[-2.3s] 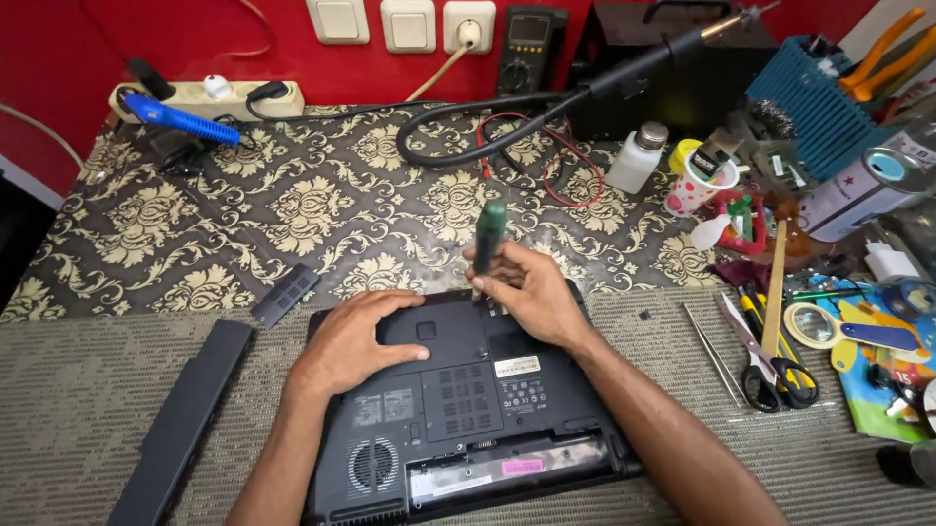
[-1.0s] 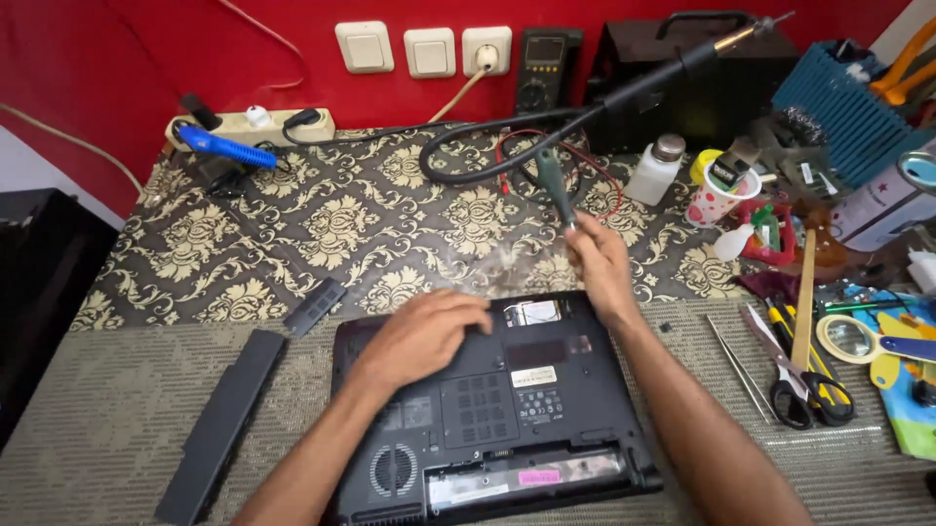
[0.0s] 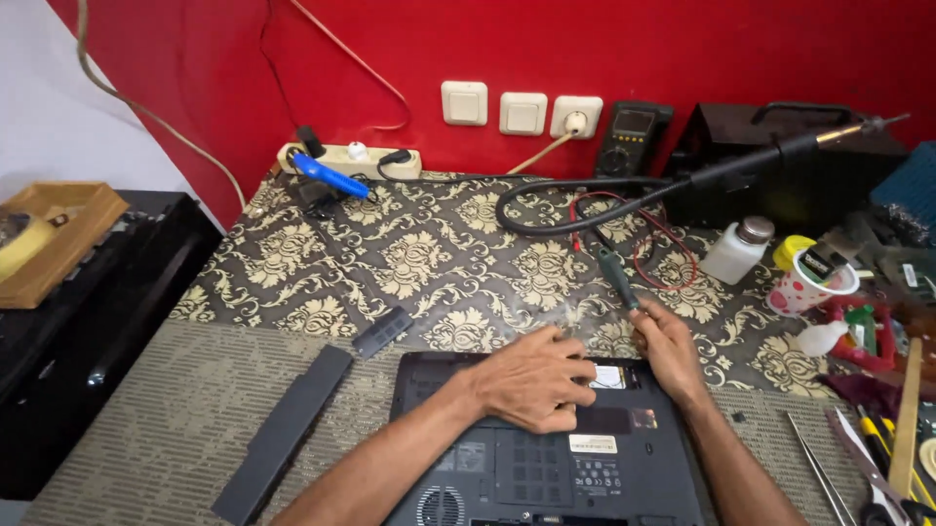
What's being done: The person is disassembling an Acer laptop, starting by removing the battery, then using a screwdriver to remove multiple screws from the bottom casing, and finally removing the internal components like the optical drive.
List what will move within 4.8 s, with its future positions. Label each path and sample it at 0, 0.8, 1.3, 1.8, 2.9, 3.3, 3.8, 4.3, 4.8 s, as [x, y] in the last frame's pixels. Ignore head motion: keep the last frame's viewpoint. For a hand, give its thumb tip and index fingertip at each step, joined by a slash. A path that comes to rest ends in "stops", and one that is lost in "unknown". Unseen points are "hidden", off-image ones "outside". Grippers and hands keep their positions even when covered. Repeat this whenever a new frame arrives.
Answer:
green-handled screwdriver: [624, 289] [623, 289] [622, 283] [620, 283] [616, 288] stops
black hard drive bay cover: [505, 397] [374, 372] [323, 378] [323, 378] [323, 378] [323, 378] [323, 378] [323, 378] [353, 365]
perforated silver hard drive caddy: hidden [510, 398] [510, 398] [510, 398] [510, 396] [500, 395] [494, 360] [251, 352] [266, 342]
left hand: [574, 411]/[562, 406] [437, 305]/[420, 308] [425, 343]/[428, 337] [458, 410]/[455, 384] [480, 390]/[461, 396] [468, 390]/[451, 396] [456, 361]/[443, 336] [215, 365]/[212, 346] [366, 396]/[344, 317]
right hand: [634, 312]/[618, 308] [635, 313]/[624, 304] [636, 311]/[635, 316] [635, 313]/[645, 327] [632, 319]/[620, 306] [620, 314]/[611, 301] [629, 316]/[625, 313] stops

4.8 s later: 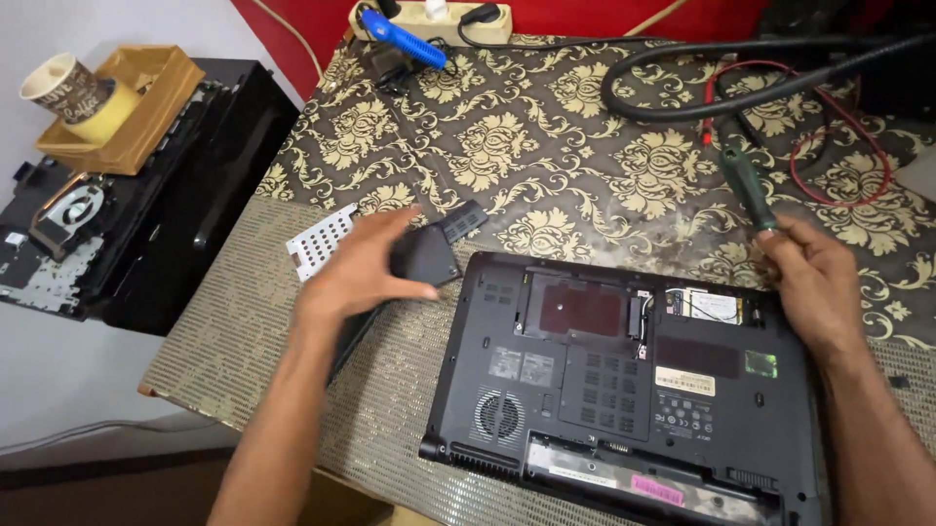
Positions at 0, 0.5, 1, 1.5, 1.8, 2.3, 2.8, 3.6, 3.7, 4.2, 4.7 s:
black Acer laptop: [626, 386] [626, 386] [626, 386] [626, 386] [626, 386] [606, 379] [602, 377] [611, 375] [609, 376] [610, 379] [615, 381]
green-handled screwdriver: [752, 196] [752, 201] [750, 193] [779, 182] [843, 204] outside [910, 463] [704, 343] [664, 339] [619, 363] [588, 384]
black hard drive bay cover: [421, 259] [418, 265] [317, 259] [320, 276] [313, 273] stops
small narrow black vented cover: [462, 221] [470, 224] [353, 198] [360, 225] stops
left hand: [432, 292]/[413, 206] [467, 260]/[461, 225] [361, 203]/[344, 201] [358, 237]/[345, 201] [445, 344]/[443, 299] [459, 386]/[449, 337] stops
right hand: [767, 240]/[753, 228] [765, 238]/[752, 234] [762, 239]/[759, 244] [780, 222]/[770, 225] [848, 227]/[822, 238] outside [849, 466]/[919, 404] [647, 362]/[788, 283] [617, 364]/[728, 280] [578, 390]/[653, 323] [587, 408]/[559, 358]

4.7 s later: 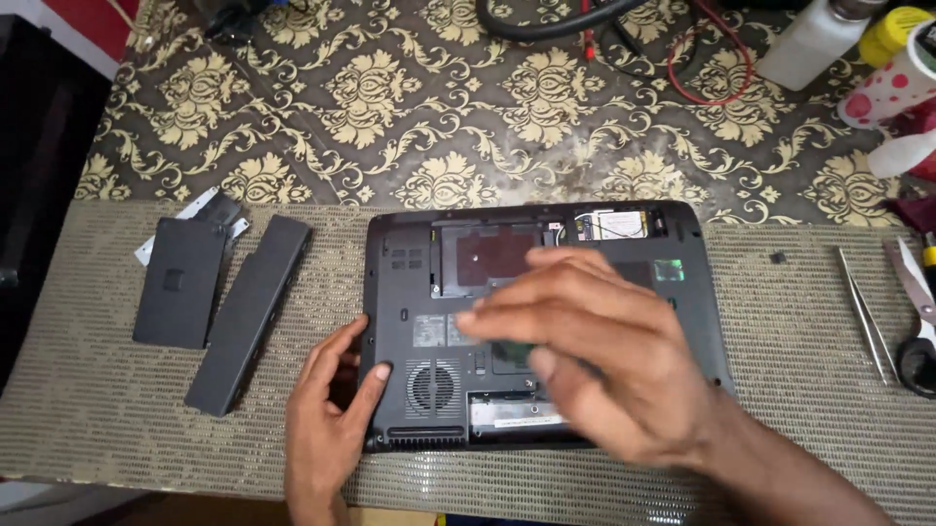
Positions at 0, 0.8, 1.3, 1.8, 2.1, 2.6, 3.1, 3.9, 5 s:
green-handled screwdriver: [512, 351] [532, 319] [529, 330] [532, 350] [536, 320] [537, 279] [559, 240] [524, 277] [490, 269]
right hand: [515, 379]/[475, 328] [495, 364]/[486, 342] [489, 369]/[488, 335] [516, 368]/[492, 348] [507, 361]/[491, 338] [513, 335]/[515, 266] [521, 289]/[534, 228] [485, 305]/[497, 262] [489, 314]/[468, 274]

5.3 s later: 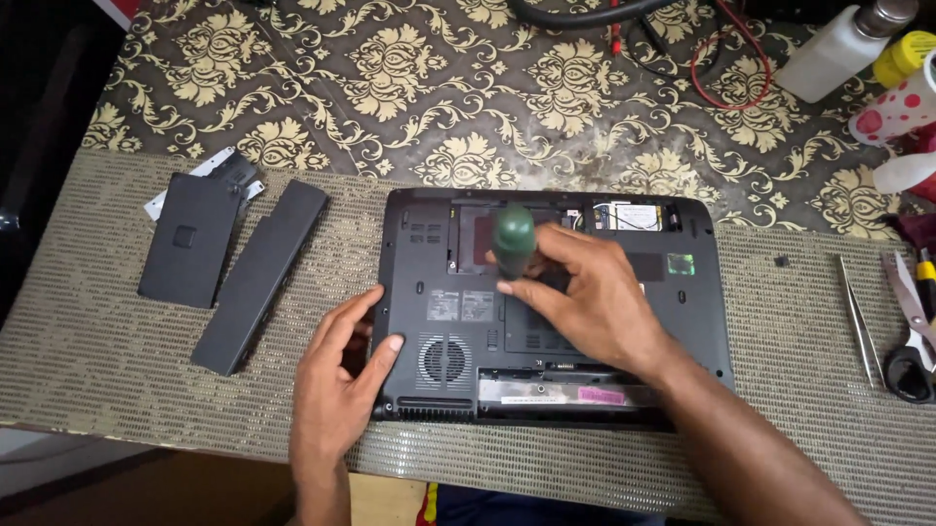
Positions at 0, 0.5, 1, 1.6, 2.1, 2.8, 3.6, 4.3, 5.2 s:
black Acer laptop: [550, 307] [550, 305] [551, 307] [552, 307] [552, 307] [552, 307] [552, 307] [547, 315] [533, 320]
green-handled screwdriver: [512, 244] [551, 225] [523, 251] [514, 243] [744, 232] [749, 245] [748, 251] [795, 249] [662, 194]
square black vented RAM cover: [541, 321] [541, 321] [541, 321] [541, 321] [541, 321] [545, 313] [266, 268] [300, 259] [300, 259]
left hand: [395, 343]/[375, 291] [396, 343]/[375, 291] [396, 344]/[375, 291] [430, 342]/[420, 311] [476, 346]/[506, 311] [512, 358]/[500, 323] [226, 259]/[232, 303] [378, 304]/[369, 267] [383, 307]/[370, 272]
right hand: [504, 295]/[497, 254] [521, 283]/[505, 244] [504, 302]/[495, 265] [506, 295]/[496, 249] [726, 293]/[724, 269] [734, 301]/[722, 270] [732, 299]/[717, 269] [760, 294]/[770, 237] [659, 223]/[670, 233]

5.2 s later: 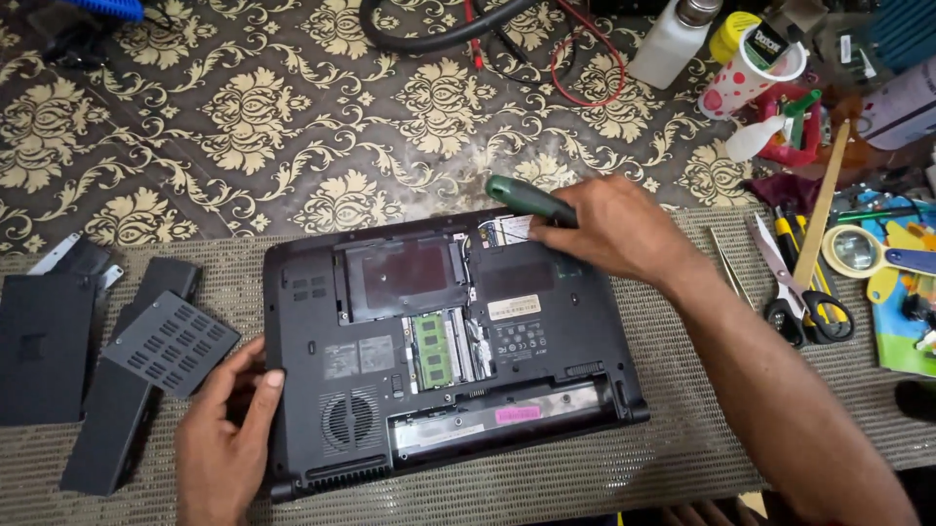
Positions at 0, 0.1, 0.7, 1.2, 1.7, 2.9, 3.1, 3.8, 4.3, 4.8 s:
green-handled screwdriver: [538, 203] [532, 203] [553, 186] [529, 214] [535, 214] [529, 213] [529, 220] [496, 209] [641, 56] [620, 151]
right hand: [540, 231]/[554, 238] [535, 232]/[554, 236] [554, 222]/[552, 219] [544, 234]/[549, 240] [549, 228]/[548, 226] [536, 239]/[558, 227] [543, 246]/[559, 225] [521, 214]/[504, 206] [623, 99]/[619, 63] [598, 165]/[683, 78]

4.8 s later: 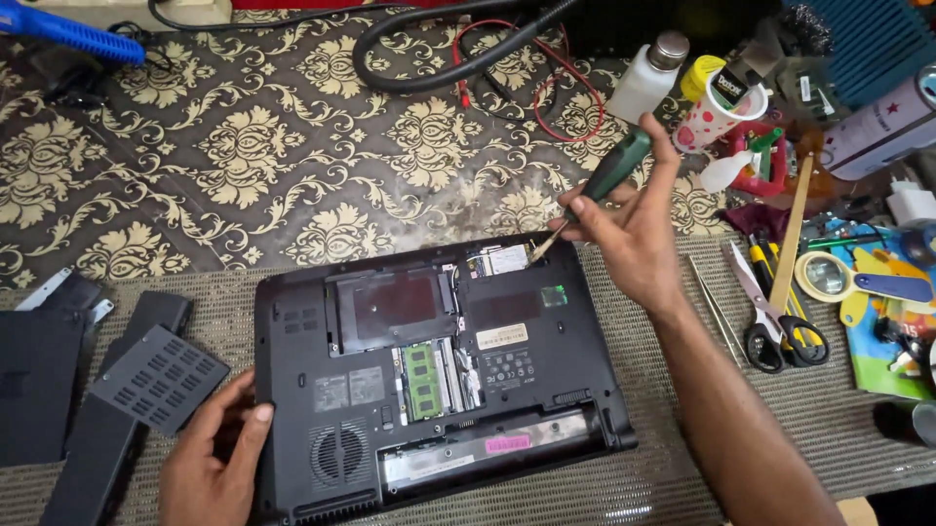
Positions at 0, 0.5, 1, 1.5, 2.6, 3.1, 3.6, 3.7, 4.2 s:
green-handled screwdriver: [600, 186] [630, 200] [613, 185] [605, 189] [572, 201] [583, 204] [574, 197] [579, 201] [572, 205]
left hand: [264, 406]/[253, 373] [286, 389]/[255, 345] [285, 384]/[256, 344] [285, 387]/[254, 344] stops
right hand: [580, 198]/[655, 119] [624, 197]/[668, 135] [600, 192]/[668, 123] [582, 205]/[650, 134] [542, 239]/[547, 200] [541, 245]/[545, 214] [541, 249]/[541, 206] [540, 246]/[543, 218] [540, 250]/[543, 218]

